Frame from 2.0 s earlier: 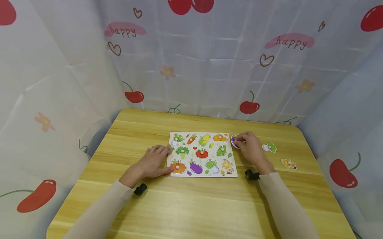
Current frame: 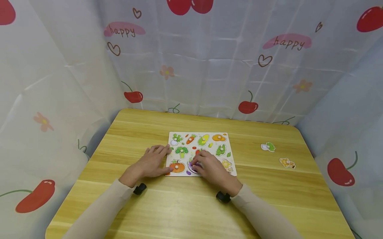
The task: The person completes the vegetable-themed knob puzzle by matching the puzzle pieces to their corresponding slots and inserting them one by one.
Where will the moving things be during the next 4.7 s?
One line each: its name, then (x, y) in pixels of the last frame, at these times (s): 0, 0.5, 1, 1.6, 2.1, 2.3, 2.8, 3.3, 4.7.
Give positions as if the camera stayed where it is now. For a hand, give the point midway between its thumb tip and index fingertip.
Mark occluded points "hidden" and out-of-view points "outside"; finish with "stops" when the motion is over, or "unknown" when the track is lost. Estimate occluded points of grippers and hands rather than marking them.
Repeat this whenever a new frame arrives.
green and white cabbage puzzle piece: (268, 147) (268, 147) (268, 147) (268, 147) (268, 147) (268, 147) (268, 147) (267, 147) (249, 151)
right hand: (193, 167) (193, 167) (193, 167) (194, 166) (205, 161) (213, 158) (239, 149) (264, 145) (250, 151)

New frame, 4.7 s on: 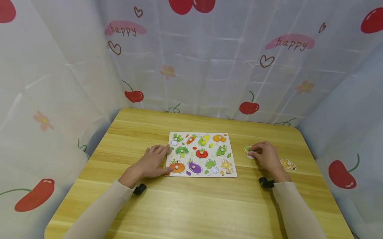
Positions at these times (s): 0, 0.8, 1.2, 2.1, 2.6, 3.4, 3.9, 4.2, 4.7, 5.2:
green and white cabbage puzzle piece: (250, 152) (246, 152) (238, 152) (213, 166) stops
right hand: (251, 152) (248, 152) (240, 153) (215, 167) (212, 168) (212, 168) (212, 168) (214, 167) (223, 165) (240, 161)

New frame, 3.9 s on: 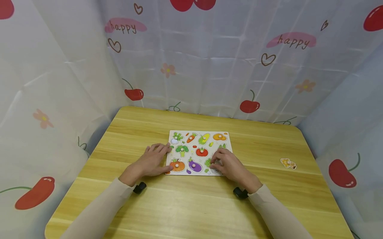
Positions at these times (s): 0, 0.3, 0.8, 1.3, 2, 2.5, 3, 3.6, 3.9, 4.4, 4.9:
yellow-orange vegetable puzzle piece: (288, 163) (288, 163) (288, 163) (288, 163) (288, 163) (284, 163) (274, 163) (259, 160) (252, 159) (242, 158) (233, 159)
right hand: (212, 167) (214, 166) (223, 164) (241, 160) (283, 161) (288, 164) (276, 164) (261, 161) (254, 159) (243, 158) (235, 159)

